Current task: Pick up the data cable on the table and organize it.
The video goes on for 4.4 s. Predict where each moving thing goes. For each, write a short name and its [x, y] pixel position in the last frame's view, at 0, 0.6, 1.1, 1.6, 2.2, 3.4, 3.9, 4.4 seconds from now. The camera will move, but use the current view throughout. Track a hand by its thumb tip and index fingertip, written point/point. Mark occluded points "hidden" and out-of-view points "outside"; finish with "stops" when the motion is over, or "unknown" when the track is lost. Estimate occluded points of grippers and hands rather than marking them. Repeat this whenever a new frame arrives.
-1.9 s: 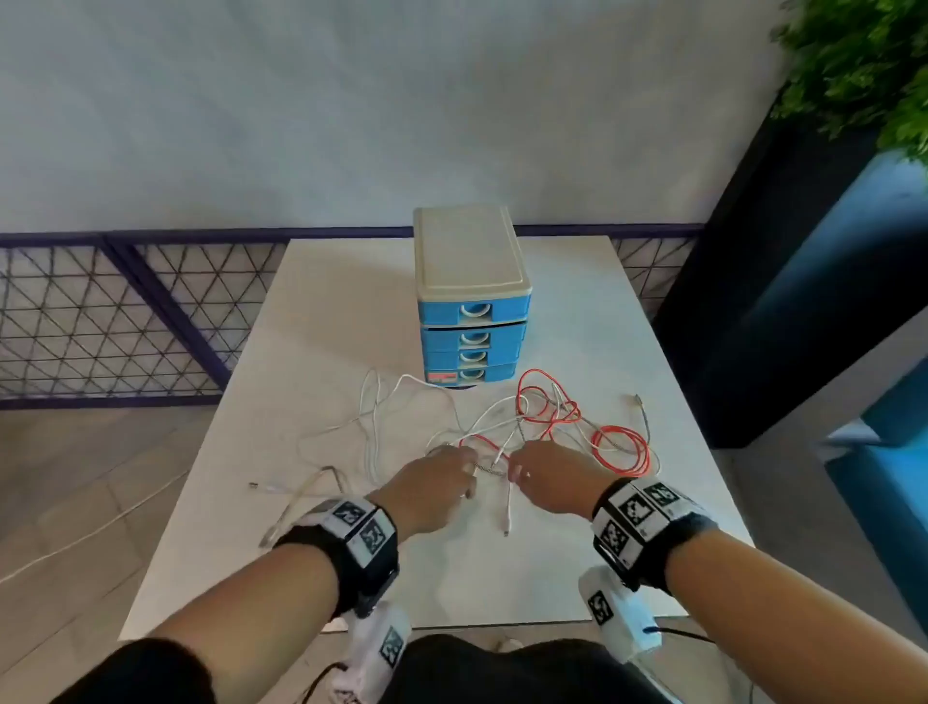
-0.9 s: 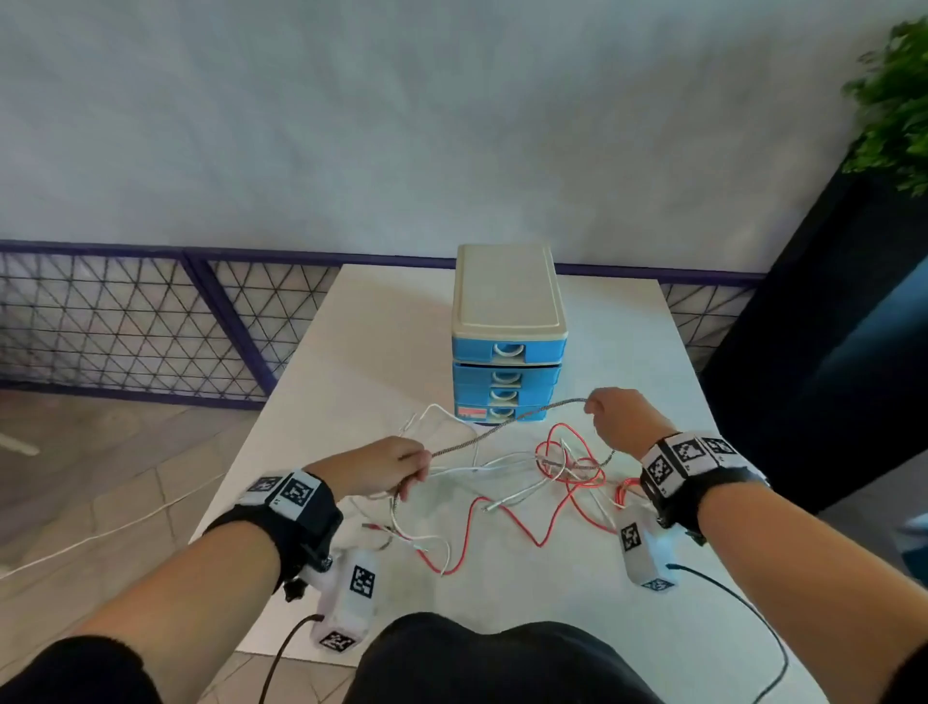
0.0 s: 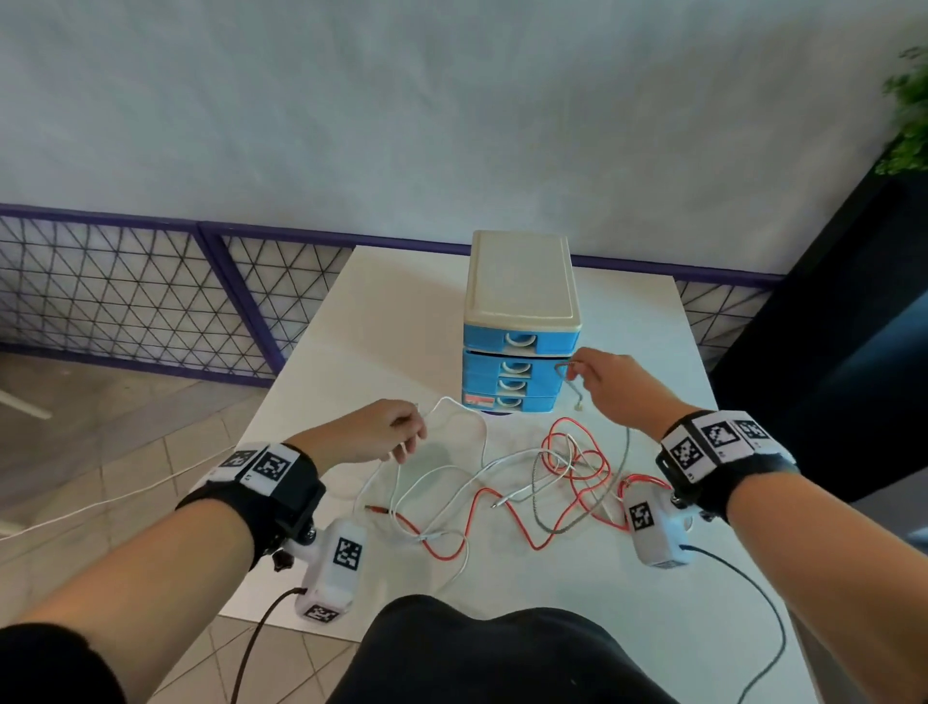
bunch of red, white and grey data cables: [529, 476] [540, 466] [514, 490] [561, 479] [542, 482] [530, 467] [530, 453] [544, 455]
left hand: [417, 421]/[422, 441] [468, 390]/[461, 417] [479, 375]/[489, 376] [458, 604]/[453, 580] [461, 481]/[477, 501] [428, 489]/[433, 450] [484, 370]/[485, 395] [406, 374]/[382, 398]
right hand: [583, 364]/[571, 377] [606, 327]/[591, 347] [475, 378]/[471, 369] [591, 387]/[587, 415] [516, 376]/[521, 405] [536, 312]/[529, 332] [502, 337]/[511, 357] [591, 295]/[590, 313]

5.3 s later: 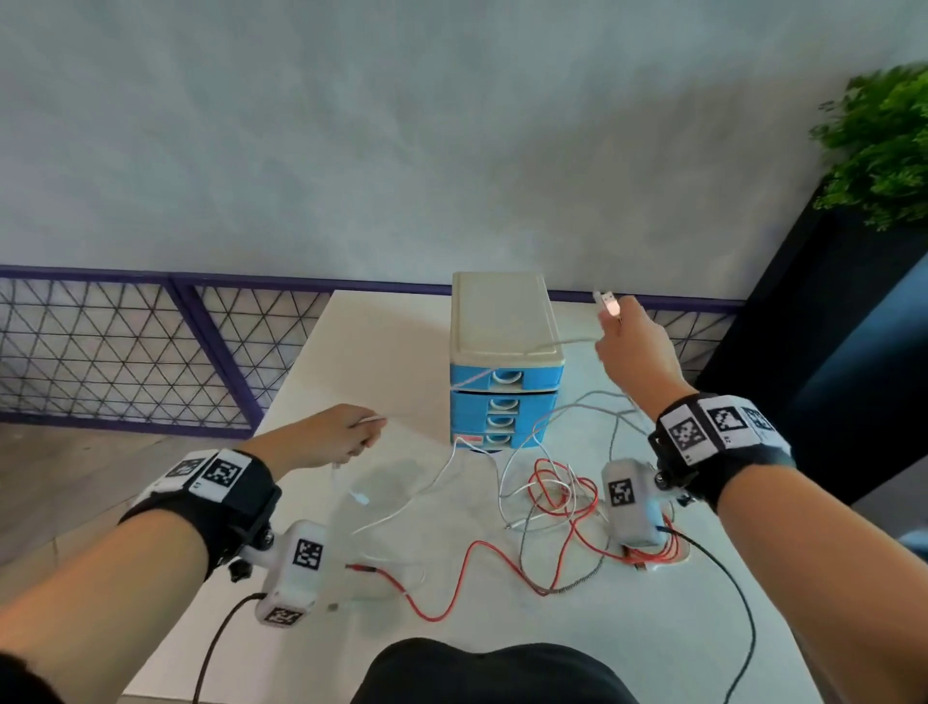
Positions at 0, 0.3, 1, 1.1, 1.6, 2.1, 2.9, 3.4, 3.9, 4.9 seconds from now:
bunch of red, white and grey data cables: [548, 491] [534, 491] [536, 508] [536, 502] [523, 507] [532, 501] [525, 491] [518, 486] stops
left hand: [390, 421]/[371, 447] [445, 396]/[444, 415] [420, 426]/[428, 443] [436, 428]/[447, 428] [421, 438]/[412, 421] [350, 596]/[347, 584] [399, 451]/[399, 447] [453, 409]/[451, 387] [459, 395]/[466, 388] [451, 456]/[452, 409]
right hand: [610, 332]/[610, 324] [491, 358]/[491, 366] [534, 371]/[534, 378] [512, 371]/[519, 385] [479, 391]/[474, 408] [494, 398]/[492, 407] [511, 389]/[498, 399] [476, 398]/[472, 410] [502, 386]/[481, 403] [483, 393]/[472, 412]

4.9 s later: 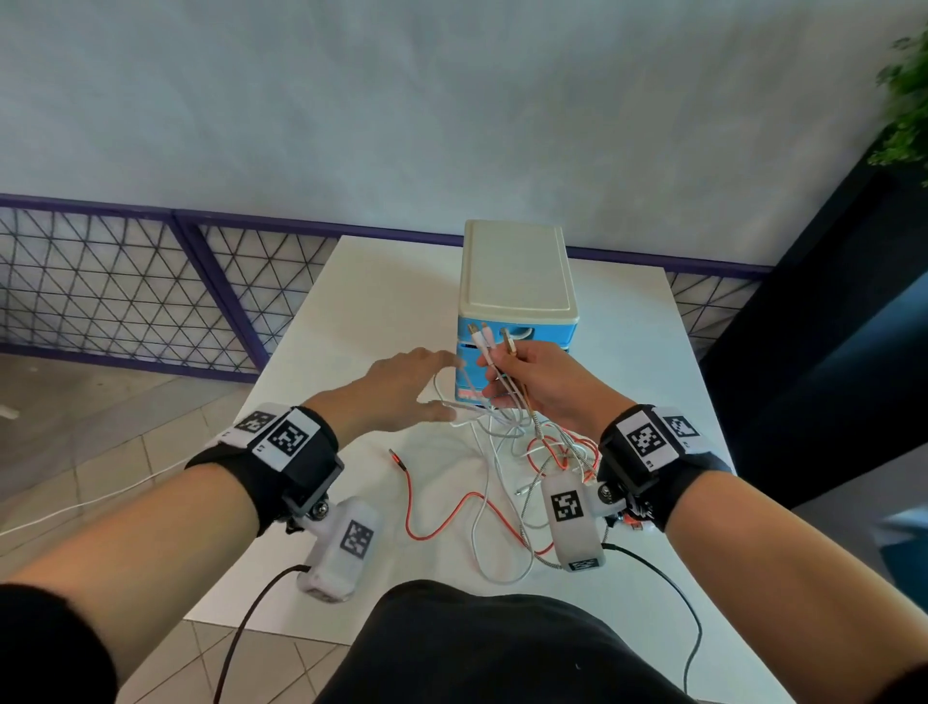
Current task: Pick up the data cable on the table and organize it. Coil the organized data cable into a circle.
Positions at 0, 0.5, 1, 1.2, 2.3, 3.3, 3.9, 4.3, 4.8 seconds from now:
bunch of red, white and grey data cables: [522, 443] [519, 446] [515, 452] [523, 453] [467, 416] [488, 383] [479, 417] [477, 412] [499, 377]
left hand: [456, 409]/[459, 362] [461, 399]/[448, 377] [480, 328]/[458, 313] [420, 368]/[413, 380] [462, 348]/[462, 355] [538, 281]/[526, 320] [529, 318]/[499, 362] [475, 304]/[470, 343] [493, 307]/[486, 335]
right hand: [492, 347]/[479, 366] [502, 337]/[487, 358] [487, 341]/[482, 366] [502, 347]/[502, 358] [447, 309]/[424, 321] [545, 195]/[525, 211] [555, 204]/[545, 215] [586, 213]/[576, 226] [535, 276]/[517, 300]

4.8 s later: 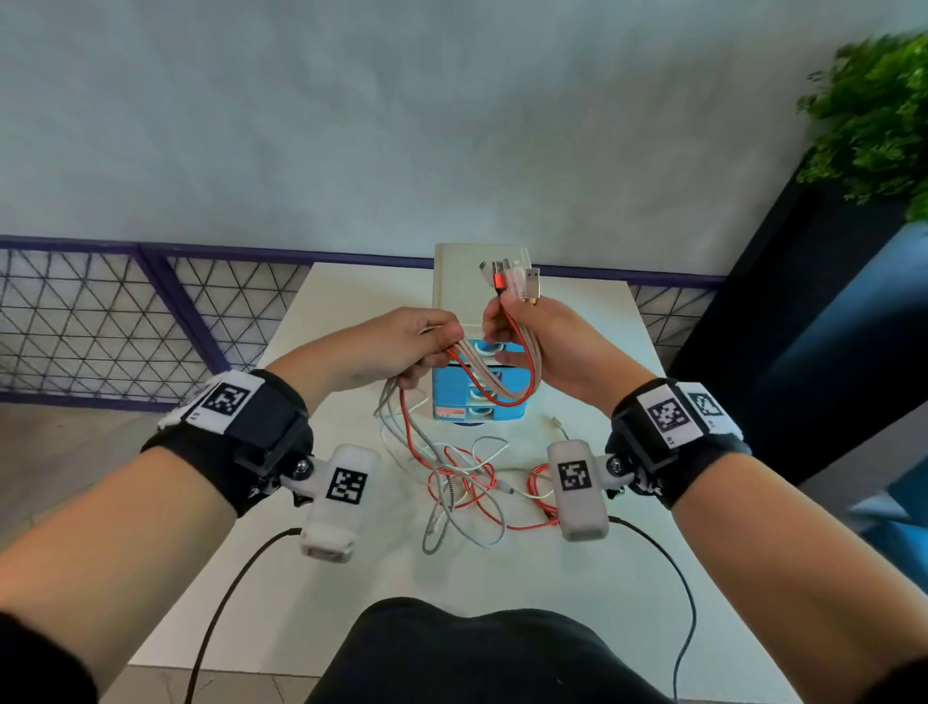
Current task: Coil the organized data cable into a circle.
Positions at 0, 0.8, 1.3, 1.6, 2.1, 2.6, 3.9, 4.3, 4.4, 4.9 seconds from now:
bunch of red, white and grey data cables: [471, 392] [466, 393] [473, 390] [472, 395] [439, 361] [442, 346] [441, 343] [435, 362] [437, 358] [487, 369]
left hand: [462, 326]/[457, 352] [458, 322]/[451, 350] [468, 319]/[472, 332] [476, 330]/[451, 309] [437, 383]/[428, 388] [411, 429]/[401, 433] [311, 401]/[306, 412] [363, 382]/[375, 342] [405, 322]/[422, 307] [466, 297]/[458, 329]
right hand: [500, 295]/[484, 318] [487, 300]/[460, 314] [473, 313]/[441, 335] [455, 363]/[435, 362] [493, 321]/[478, 320] [501, 291]/[486, 287] [563, 266]/[551, 253] [491, 326]/[481, 326] [471, 337]/[463, 341] [468, 345]/[457, 348]

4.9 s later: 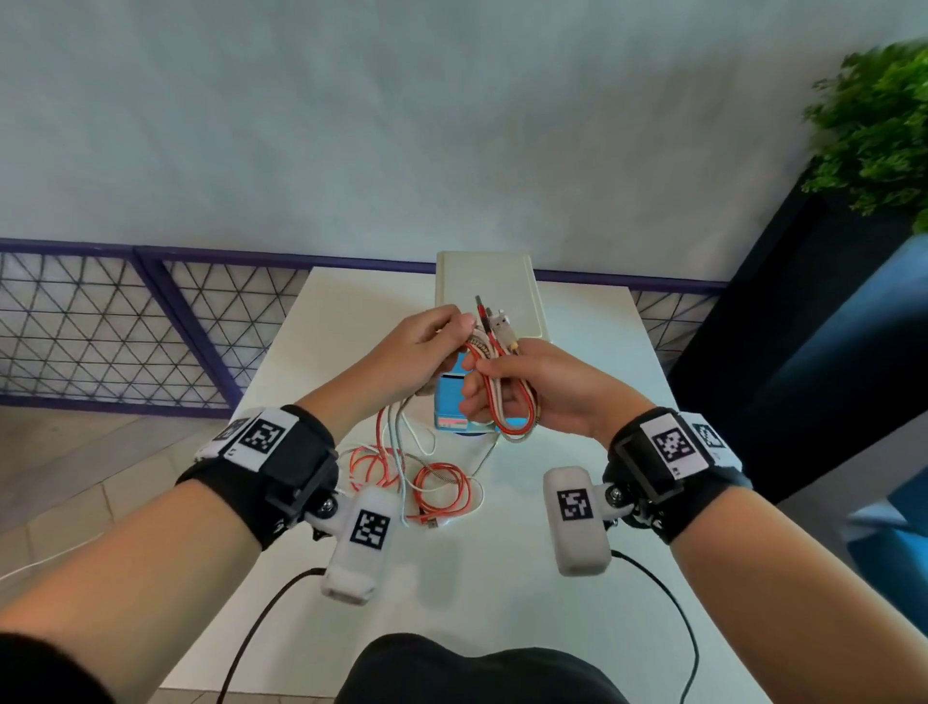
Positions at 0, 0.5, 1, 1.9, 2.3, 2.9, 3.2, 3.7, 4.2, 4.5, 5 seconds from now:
bunch of red, white and grey data cables: [493, 389] [466, 363] [455, 368] [472, 356] [513, 379] [519, 365] [516, 352] [526, 369] [512, 364] [515, 361] [526, 371]
left hand: [472, 315]/[464, 347] [458, 346]/[439, 389] [452, 315]/[448, 401] [467, 361]/[457, 391] [492, 360]/[489, 359] [535, 395]/[520, 429] [529, 395]/[515, 428] [508, 400]/[491, 429] [456, 354]/[456, 416] [463, 368]/[458, 397] [478, 353]/[501, 348]
right hand: [474, 364]/[463, 368] [498, 343]/[501, 359] [487, 351]/[487, 369] [505, 333]/[499, 353] [492, 292]/[481, 343] [517, 289]/[513, 316] [524, 271]/[514, 303] [557, 264]/[554, 295] [572, 263]/[565, 282] [577, 268]/[572, 291] [497, 328]/[472, 351]

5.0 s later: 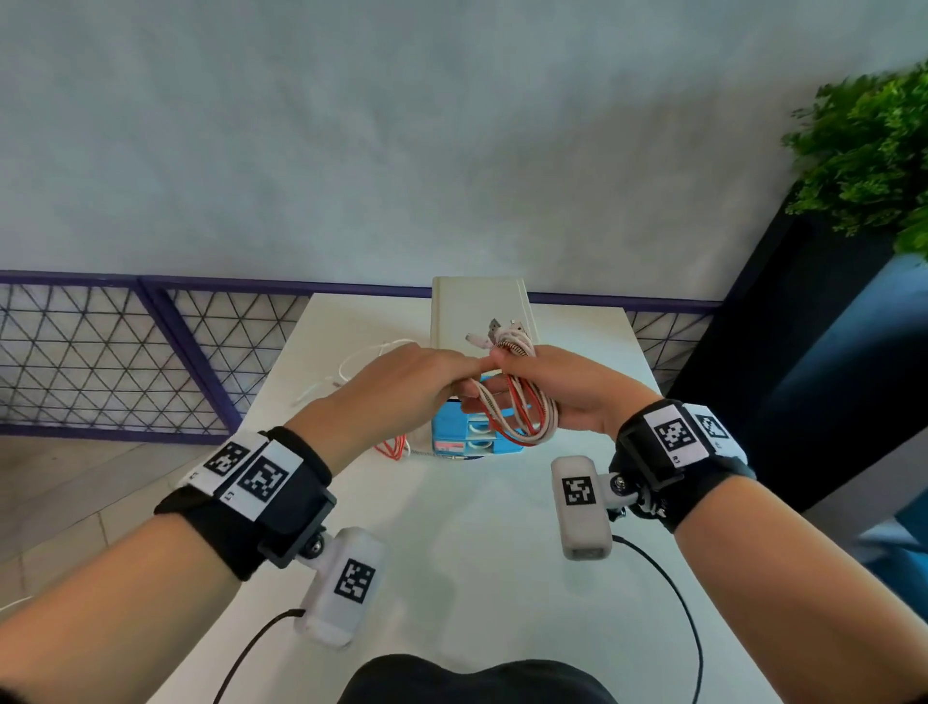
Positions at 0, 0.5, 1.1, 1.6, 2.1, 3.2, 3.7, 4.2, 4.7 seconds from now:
bunch of red, white and grey data cables: [518, 395] [493, 410] [501, 389] [508, 386] [492, 403] [489, 383] [492, 382] [492, 388] [498, 361]
left hand: [470, 378]/[493, 373] [457, 382]/[454, 356] [442, 374]/[440, 410] [442, 400]/[448, 414] [478, 386]/[476, 400] [468, 432]/[464, 428] [450, 452]/[423, 470] [437, 409]/[427, 473] [404, 507]/[401, 439]
right hand: [488, 353]/[465, 375] [460, 417]/[443, 405] [475, 388]/[472, 401] [490, 373]/[487, 378] [469, 331]/[453, 390] [487, 316]/[482, 340] [508, 305]/[507, 328] [497, 306]/[496, 329] [513, 273]/[516, 300]

